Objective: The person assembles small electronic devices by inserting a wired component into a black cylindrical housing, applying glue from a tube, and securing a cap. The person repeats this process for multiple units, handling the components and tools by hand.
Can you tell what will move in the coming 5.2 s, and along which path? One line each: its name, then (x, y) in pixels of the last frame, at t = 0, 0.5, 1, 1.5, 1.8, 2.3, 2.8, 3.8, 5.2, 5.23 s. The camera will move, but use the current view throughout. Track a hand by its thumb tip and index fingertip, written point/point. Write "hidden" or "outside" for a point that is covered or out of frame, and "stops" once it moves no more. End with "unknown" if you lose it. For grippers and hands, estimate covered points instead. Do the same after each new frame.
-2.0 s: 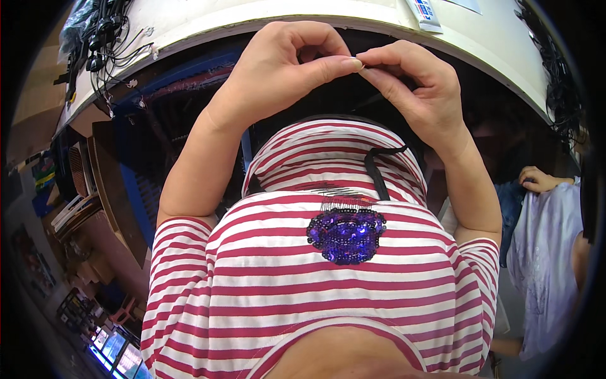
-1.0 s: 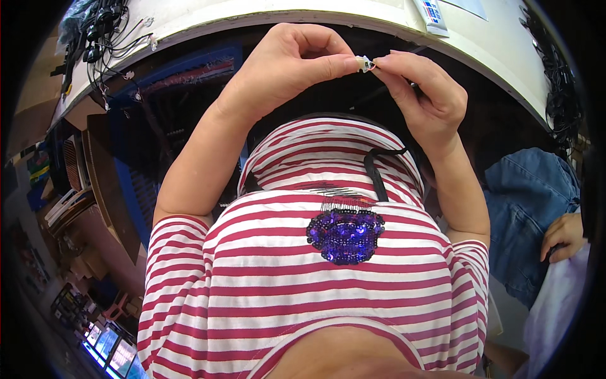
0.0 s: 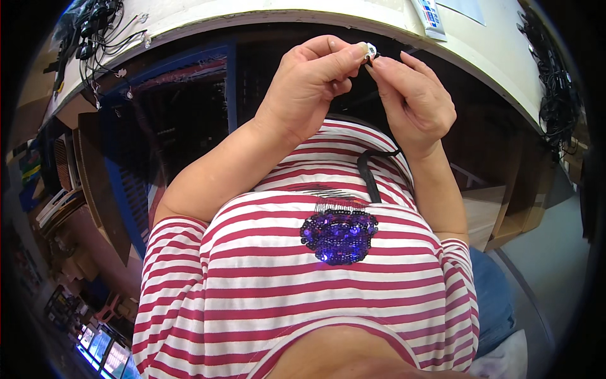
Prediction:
black gooseneck lamp with wired LED: (379, 61) (383, 63) (385, 89) (319, 37) (312, 23) (335, 35) (346, 54) (348, 57) (353, 65) (354, 63)
white glue tube: (428, 16) (428, 16) (428, 16) (428, 16) (418, 5) (388, 72) (390, 96) (391, 103) (441, 157) (445, 151)
left hand: (356, 46)/(360, 59) (358, 50)/(360, 63) (382, 106)/(375, 46) (354, 48)/(356, 48) (357, 32)/(353, 29) (383, 55)/(383, 42) (391, 83)/(390, 65) (390, 92)/(390, 71) (367, 92)/(375, 77) (368, 91)/(376, 76)
right hand: (375, 71)/(376, 62) (378, 70)/(376, 61) (408, 43)/(395, 34) (404, 72)/(394, 64) outside (396, 53)/(400, 56) (385, 71)/(401, 83) (389, 76)/(404, 91) (411, 97)/(408, 131) (414, 91)/(409, 127)

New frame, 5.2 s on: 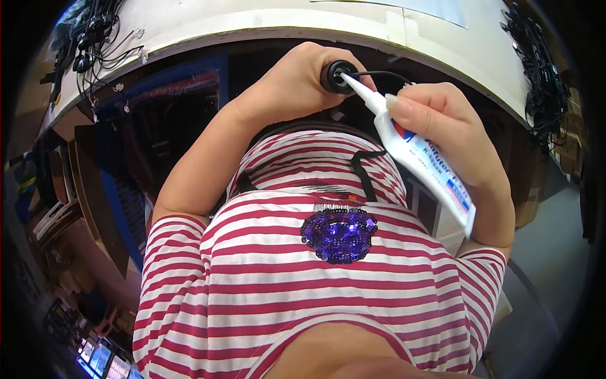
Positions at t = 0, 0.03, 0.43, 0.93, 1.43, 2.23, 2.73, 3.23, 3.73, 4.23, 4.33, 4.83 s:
black gooseneck lamp with wired LED: (339, 77) (339, 75) (344, 69) (307, 32) (338, 49) (354, 74) outside (172, 19) (246, 8) (274, 5) (289, 8) (288, 10)
white glue tube: (421, 159) (425, 154) (443, 69) (418, 12) stops
small clear lens: hidden hidden hidden hidden hidden hidden hidden outside outside outside outside (290, 6)
left hand: (353, 102)/(360, 87) (354, 101)/(360, 86) (365, 101)/(380, 68) (334, 55)/(328, 11) (377, 62)/(382, 13) (394, 104)/(399, 32) (266, 12)/outside (175, 36)/outside (252, 25)/outside (287, 23)/(294, 6) (301, 27)/(308, 7) (297, 25)/(308, 1)
right hand: (391, 106)/(390, 137) (393, 100)/(392, 134) (445, 17)/(426, 35) (385, 46)/(392, 57) (319, 99)/(313, 101) (308, 101)/(302, 98) outside outside outside outside outside outside

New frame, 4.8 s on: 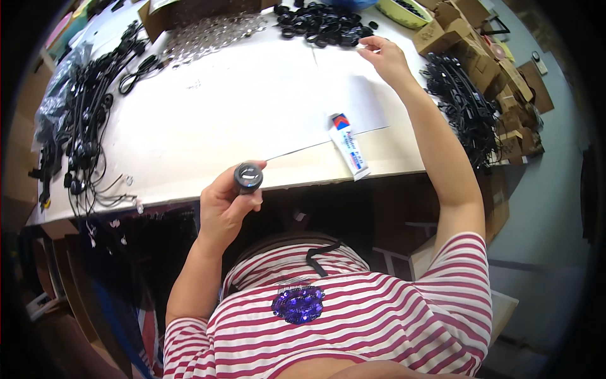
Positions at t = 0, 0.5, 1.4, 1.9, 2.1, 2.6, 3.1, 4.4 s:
black gooseneck lamp with wired LED: (248, 177) (235, 180) (296, 190) (307, 208) (310, 207) (316, 211) (319, 206) (555, 134)
small clear lens: (249, 173) (236, 178) (301, 186) hidden hidden hidden hidden hidden
black ring cap: hidden (379, 46) (389, 112) (321, 206) (325, 201) (331, 205) (333, 200) hidden
left hand: (258, 192)/(261, 164) (251, 192)/(250, 169) (295, 211)/(304, 189) (315, 221)/(317, 203) (320, 222)/(320, 205) (324, 225)/(323, 211) (328, 218)/(326, 200) (251, 133)/(261, 114)
right hand: (358, 54)/(360, 42) (375, 50)/(379, 44) (388, 127)/(387, 106) (326, 215)/(317, 190) (328, 216)/(321, 187) (330, 224)/(329, 196) (331, 218)/(341, 192) (564, 89)/(547, 80)

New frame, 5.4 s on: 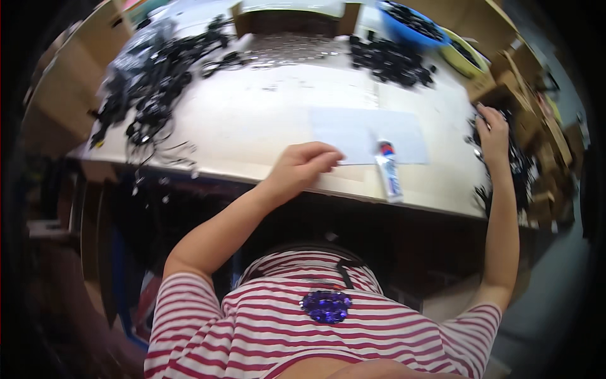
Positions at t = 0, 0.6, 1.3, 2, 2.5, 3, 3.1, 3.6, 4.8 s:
pile of clear lenses: (294, 50) (294, 50) (284, 51) (291, 54) (283, 69) (279, 67) (277, 64) stops
pile of black ring caps: (390, 61) (390, 61) (390, 61) (390, 61) (390, 61) (390, 61) (390, 61) (386, 63) (372, 90)
left hand: (330, 156)/(337, 159) (228, 48)/(226, 42) (270, 25)/(264, 15) (283, 45)/(274, 42) (316, 40)/(313, 29) (315, 75)/(319, 64) (315, 72)/(319, 59) (378, 42)/(371, 32) (392, 56)/(387, 55)
right hand: (475, 119)/(477, 106) (249, 154)/(240, 153) (247, 176)/(240, 169) (247, 175)/(242, 170) (247, 173)/(243, 170) (242, 166)/(240, 166) (240, 171)/(236, 169) (423, 67)/(431, 63) (402, 59)/(399, 60)

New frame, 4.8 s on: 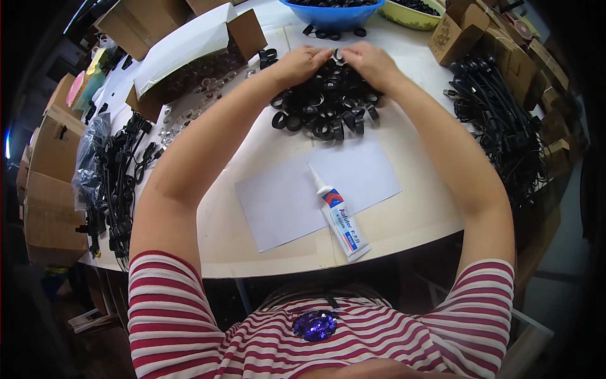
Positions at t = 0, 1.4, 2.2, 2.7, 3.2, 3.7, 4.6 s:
black gooseneck lamp with wired LED: hidden hidden (112, 204) (62, 237) (205, 316) (267, 280) (250, 242)
pile of black ring caps: (327, 99) (336, 90) stops
left hand: (330, 54)/(328, 52) (332, 122)/(337, 111) (118, 196)/(115, 195) (64, 244)/(63, 228) (167, 325)/(169, 314) (180, 323)/(204, 281) unknown
right hand: (344, 51)/(343, 51) (375, 110)/(369, 98) (267, 312)/(261, 309) (277, 306)/(271, 303) (269, 349)/(253, 329) (302, 304)/(305, 301) (315, 273)/(310, 270)

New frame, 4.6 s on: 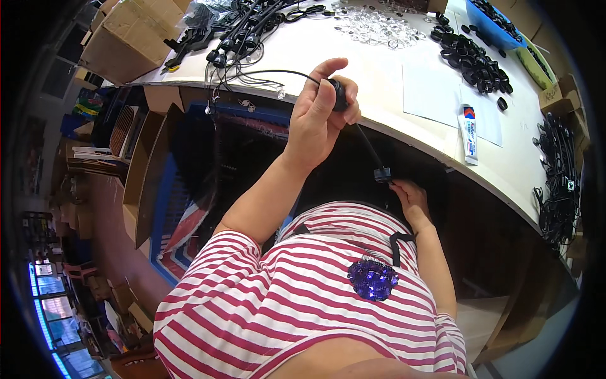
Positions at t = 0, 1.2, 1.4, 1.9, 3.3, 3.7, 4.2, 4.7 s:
black gooseneck lamp with wired LED: (358, 126) (401, 167) (387, 172) (416, 187) (418, 172) (432, 178) (423, 174) (422, 176)
right hand: (395, 187)/(393, 181) (396, 164)/(401, 152) (390, 176)/(393, 171) (413, 190)/(414, 181) (417, 177)/(421, 167) (419, 181)/(420, 173) stops

